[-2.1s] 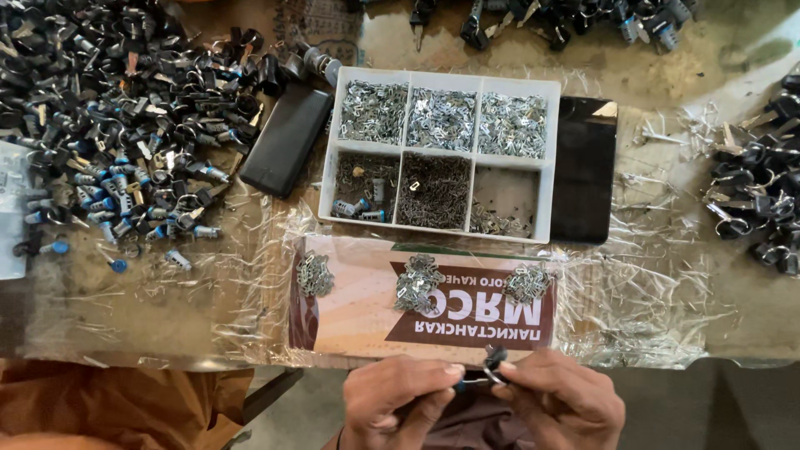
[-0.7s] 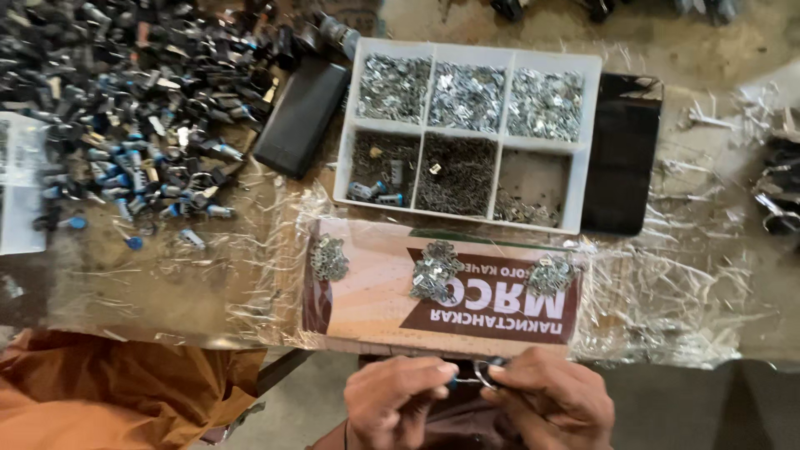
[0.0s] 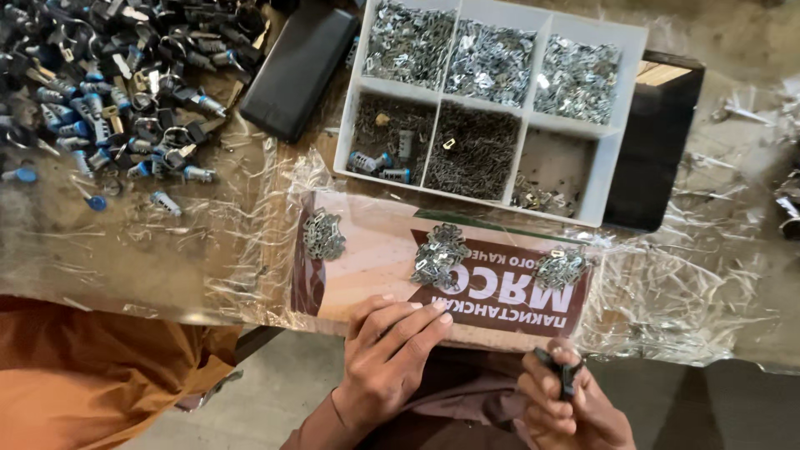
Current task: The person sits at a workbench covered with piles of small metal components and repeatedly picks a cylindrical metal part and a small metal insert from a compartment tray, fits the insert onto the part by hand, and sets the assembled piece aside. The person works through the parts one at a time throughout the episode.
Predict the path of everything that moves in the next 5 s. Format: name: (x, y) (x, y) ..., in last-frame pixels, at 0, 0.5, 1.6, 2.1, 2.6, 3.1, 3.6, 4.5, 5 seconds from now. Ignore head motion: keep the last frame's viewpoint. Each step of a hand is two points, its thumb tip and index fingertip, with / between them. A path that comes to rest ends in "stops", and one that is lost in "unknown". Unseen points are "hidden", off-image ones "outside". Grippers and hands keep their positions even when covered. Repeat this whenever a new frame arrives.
blue-capped lock cylinder: (442, 339) (440, 320) (442, 323) (444, 322) (447, 326) (447, 324) (444, 320) (464, 365) (468, 371)
black-headed keys on a ring: (562, 373) (533, 381) (549, 421) (467, 350) (467, 359) (460, 353) (523, 347) (485, 365) (494, 369)
left hand: (434, 334)/(442, 317) (435, 336)/(441, 314) (438, 332)/(439, 322) (436, 334)/(439, 320) (435, 342)/(440, 322) (434, 341)/(440, 321) (436, 337)/(442, 316) (459, 366)/(460, 356) (468, 376)/(464, 362)
right hand: (579, 391)/(566, 360) (538, 400)/(548, 369) (542, 420)/(560, 395) (464, 350)/(480, 346) (467, 360)/(474, 353) (462, 353)/(466, 348) (522, 361)/(525, 336) (494, 377)/(498, 356) (496, 381)/(500, 361)

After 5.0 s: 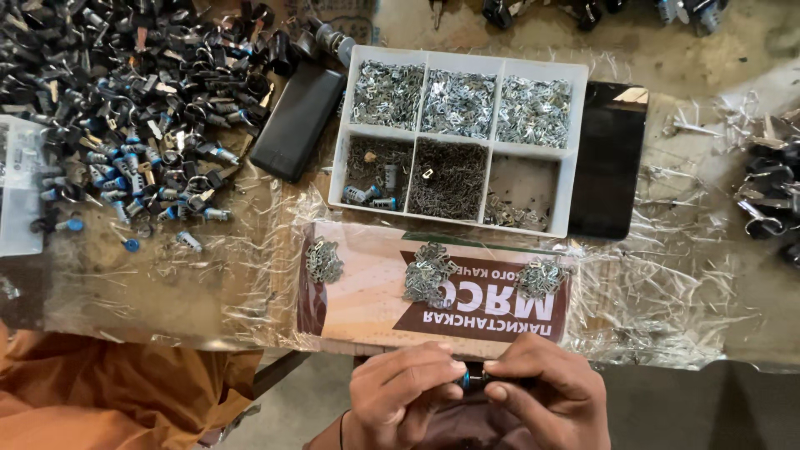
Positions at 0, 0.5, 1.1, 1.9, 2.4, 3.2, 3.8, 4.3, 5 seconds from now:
blue-capped lock cylinder: (459, 378) (464, 390) (449, 386) (484, 426) (465, 393) (477, 356) hidden hidden hidden
black-headed keys on a ring: (488, 378) (501, 393) (490, 400) (499, 431) (490, 394) (507, 353) hidden hidden hidden
left hand: (461, 384)/(453, 369) (467, 399)/(458, 378) (441, 390)/(446, 376) (477, 427)/(472, 408) (462, 404)/(455, 377) (411, 351)/(421, 335) (411, 318)/(416, 296) (423, 314)/(428, 294) (486, 341)/(495, 327)
right hand: (491, 390)/(493, 370) (500, 398)/(500, 377) (487, 414)/(489, 382) (509, 435)/(514, 421) (497, 396)/(500, 373) (515, 320)/(518, 308) (687, 212)/(726, 185) outside/(793, 84) (571, 330)/(569, 309)

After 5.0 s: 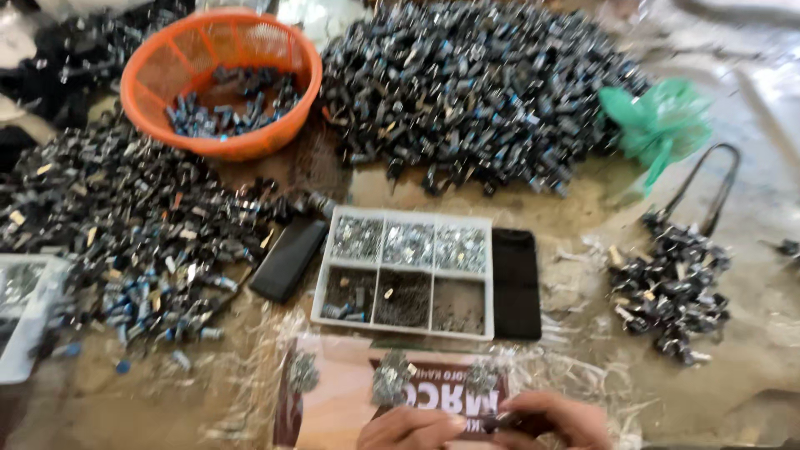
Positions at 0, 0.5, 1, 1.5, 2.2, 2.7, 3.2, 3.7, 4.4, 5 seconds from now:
black-headed keys on a ring: (496, 423) outside (444, 445) outside (501, 443) (580, 368) (565, 369) (554, 360) stops
blue-capped lock cylinder: (331, 310) (331, 310) (331, 310) (331, 310) (331, 310) (352, 322) (377, 335) (406, 352) (418, 374) (395, 304)
left hand: (446, 443)/(451, 426) outside/(437, 437) (429, 443)/(415, 432) (425, 446)/(410, 435) (416, 427)/(406, 420) (340, 308)/(340, 303) (338, 314)/(339, 307) (394, 342)/(396, 333) (419, 393)/(402, 369) (395, 323)/(384, 283)
right hand: (525, 433)/(521, 412) outside/(475, 435) (464, 438)/(457, 423) outside/(458, 437) (517, 444)/(510, 426) (568, 357)/(572, 349) (557, 356)/(560, 346) (452, 400)/(465, 369) (429, 388)/(433, 369) (406, 295)/(408, 286)

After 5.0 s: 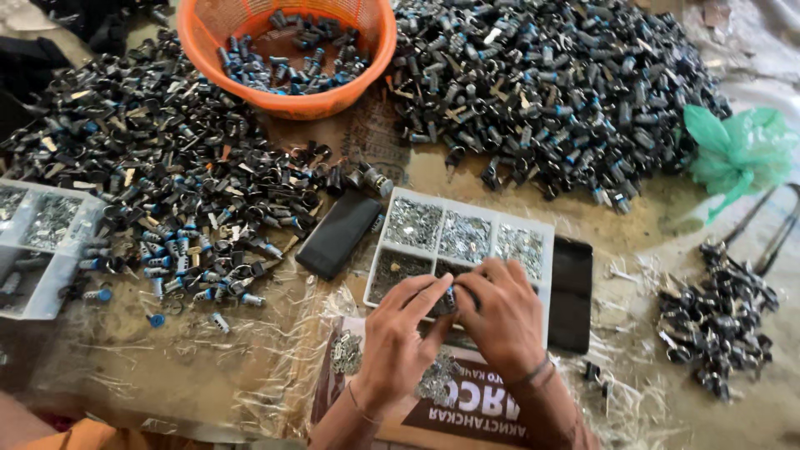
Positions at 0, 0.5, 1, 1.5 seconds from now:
right hand: (456, 289)/(458, 281) (465, 304)/(464, 299) (471, 308)/(473, 301) (471, 308)/(473, 300)

